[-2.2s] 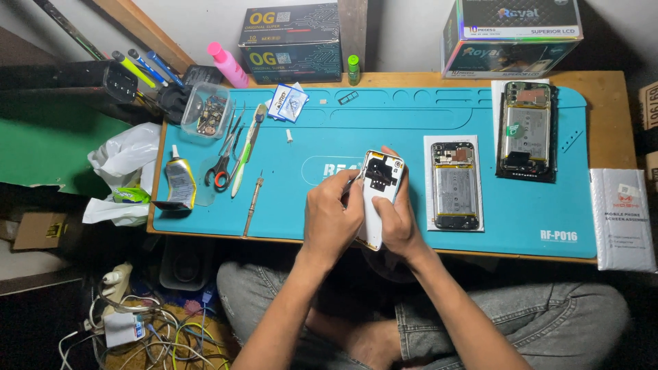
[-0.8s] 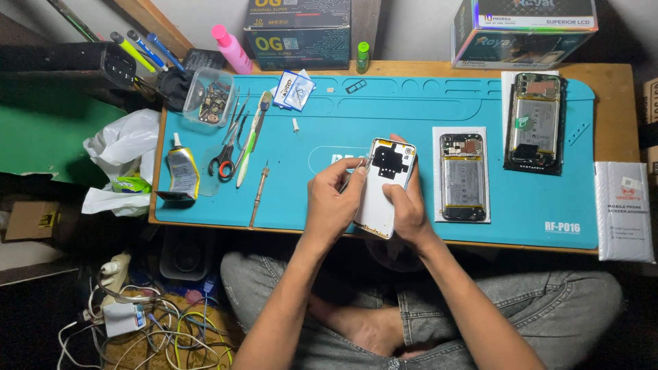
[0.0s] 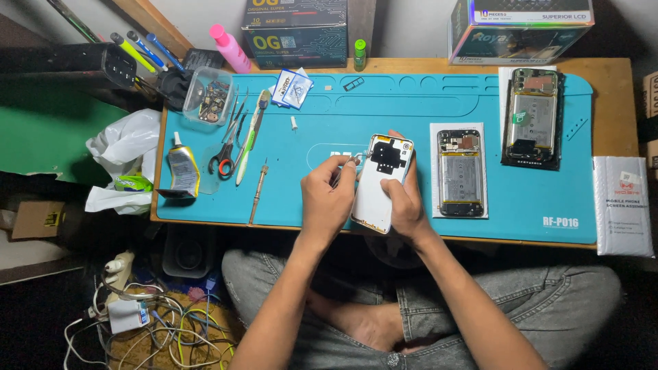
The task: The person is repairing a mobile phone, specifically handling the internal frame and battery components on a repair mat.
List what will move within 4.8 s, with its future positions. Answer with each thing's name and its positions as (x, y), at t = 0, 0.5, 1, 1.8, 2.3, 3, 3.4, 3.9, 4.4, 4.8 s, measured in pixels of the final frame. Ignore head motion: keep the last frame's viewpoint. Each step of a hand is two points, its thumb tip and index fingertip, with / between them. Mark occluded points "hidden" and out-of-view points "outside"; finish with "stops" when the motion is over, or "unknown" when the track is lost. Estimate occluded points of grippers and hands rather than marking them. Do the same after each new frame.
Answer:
metal tweezers: (339, 174) (348, 168) (351, 163) (353, 162) (337, 151) (337, 146) (342, 144) (306, 182) (313, 188) (305, 182)
black adhesive strip: hidden hidden hidden hidden (355, 147) (355, 135) (365, 124) (341, 171) (340, 176) (318, 159)
left hand: (348, 167)/(360, 164) (364, 162)/(365, 157) (358, 161)/(362, 160) (358, 161)/(363, 154) (348, 151)/(357, 148) (356, 143)/(356, 141) (350, 136)/(356, 138) (333, 187)/(318, 175) (330, 191)/(323, 189) (311, 184)/(310, 181)

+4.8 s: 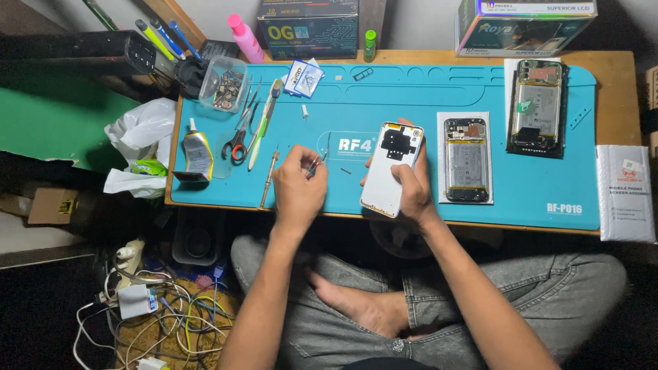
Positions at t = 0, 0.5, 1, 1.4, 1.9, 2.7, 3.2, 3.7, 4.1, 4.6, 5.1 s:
metal tweezers: (315, 165) (303, 141) (310, 147) (311, 125) (306, 138) (347, 165) stops
black adhesive strip: (328, 142) (325, 151) (324, 170) (323, 127) (338, 124) stops
left hand: (320, 168)/(319, 165) (310, 138)/(316, 148) (316, 152)/(319, 146) (318, 125)/(323, 116) (328, 132)/(324, 137) (361, 159)/(366, 149) (359, 158)/(365, 149) (362, 158)/(366, 150) (356, 155)/(362, 147) (364, 157)/(367, 150) (362, 155)/(366, 149)

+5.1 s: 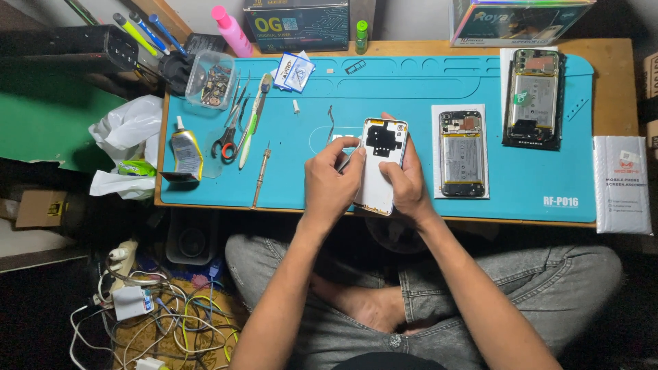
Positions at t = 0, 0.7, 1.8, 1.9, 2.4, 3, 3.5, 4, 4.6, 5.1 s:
metal tweezers: (343, 162) (344, 162) (344, 162) (344, 163) (344, 162) (341, 155) (319, 170) (351, 184) (356, 182) (317, 178)
left hand: (358, 152)/(361, 147) (361, 154)/(363, 148) (360, 153)/(362, 147) (358, 153)/(362, 147) (359, 153)/(363, 146) (349, 147)/(355, 141) (339, 158)/(339, 169) (383, 192)/(359, 171) (385, 196)/(360, 166) (325, 170)/(326, 185)
right hand: (383, 168)/(386, 115) (384, 168)/(386, 115) (385, 168)/(386, 115) (385, 168)/(386, 114) (384, 169)/(386, 115) (384, 168)/(387, 114) (383, 163)/(378, 131) (380, 150)/(395, 118) (380, 150)/(397, 118) (391, 158)/(389, 132)

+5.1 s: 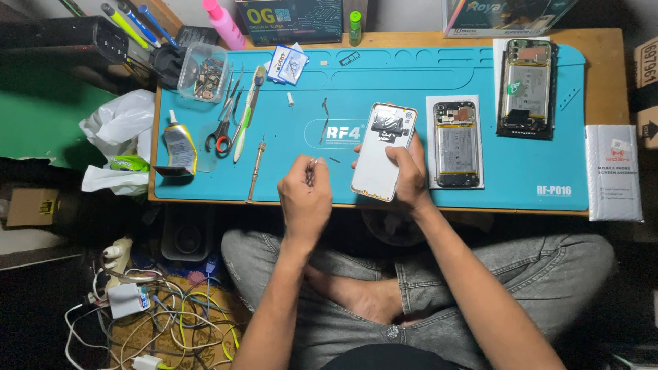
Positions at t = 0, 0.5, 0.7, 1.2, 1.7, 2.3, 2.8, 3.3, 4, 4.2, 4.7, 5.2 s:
white phone back cover: (383, 152) (378, 152) (380, 153) (375, 156) (360, 142) (384, 159) (381, 166) (380, 171) (382, 172) (381, 172) (382, 173) (379, 178)
metal tweezers: (311, 173) (307, 178) (301, 171) (303, 132) (295, 150) (303, 162) (355, 151) (372, 149) stops
left hand: (319, 164)/(321, 179) (322, 169)/(334, 179) (318, 160)/(328, 172) (317, 138)/(311, 106) (316, 146)/(316, 141) (308, 156)/(320, 143) (367, 147)/(365, 148) (379, 146)/(381, 146) (382, 146)/(382, 135) stops
right hand: (385, 150)/(383, 125) (379, 152)/(376, 134) (380, 152)/(376, 134) (376, 157)/(375, 145) (393, 138)/(389, 110) (381, 149)/(397, 112) (391, 160)/(396, 124) (396, 153)/(391, 129) (394, 150)/(389, 130) (397, 149)/(390, 131) (417, 142)/(386, 126) (418, 144)/(385, 131)

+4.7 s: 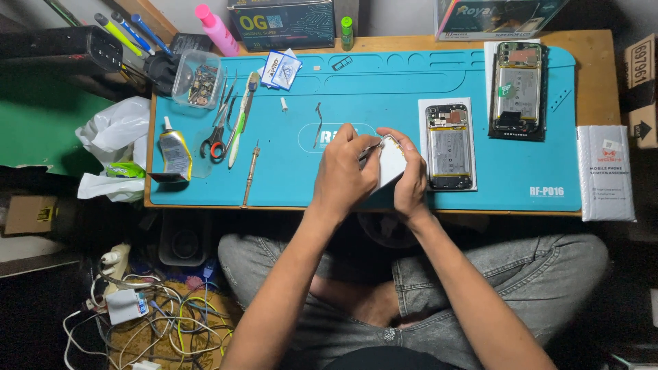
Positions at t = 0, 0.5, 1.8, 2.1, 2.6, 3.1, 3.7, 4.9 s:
metal tweezers: (366, 152) (363, 152) (363, 151) (367, 157) (361, 153) (362, 151) (359, 154) (350, 158)
left hand: (373, 150)/(377, 142) (372, 151)/(374, 142) (370, 151)/(374, 141) (372, 153)/(377, 145) (370, 152)/(372, 142) (370, 151)/(374, 142) (368, 154)/(371, 141) (360, 156)/(360, 144)

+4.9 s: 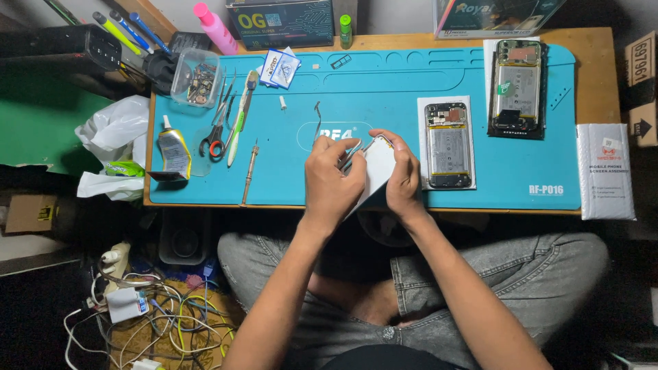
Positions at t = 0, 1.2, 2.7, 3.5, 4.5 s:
metal tweezers: (349, 157) (326, 158) (228, 164) (294, 120) (277, 133)
thin black adhesive thread: hidden (346, 152) (267, 161) (312, 124) (309, 131)
left hand: (358, 155)/(358, 143) (339, 151)/(340, 157) (236, 151)/(245, 160) (297, 123)/(308, 117) (293, 128)/(287, 120)
right hand: (399, 146)/(368, 133) (401, 143)/(377, 130) (407, 139)/(380, 128) stops

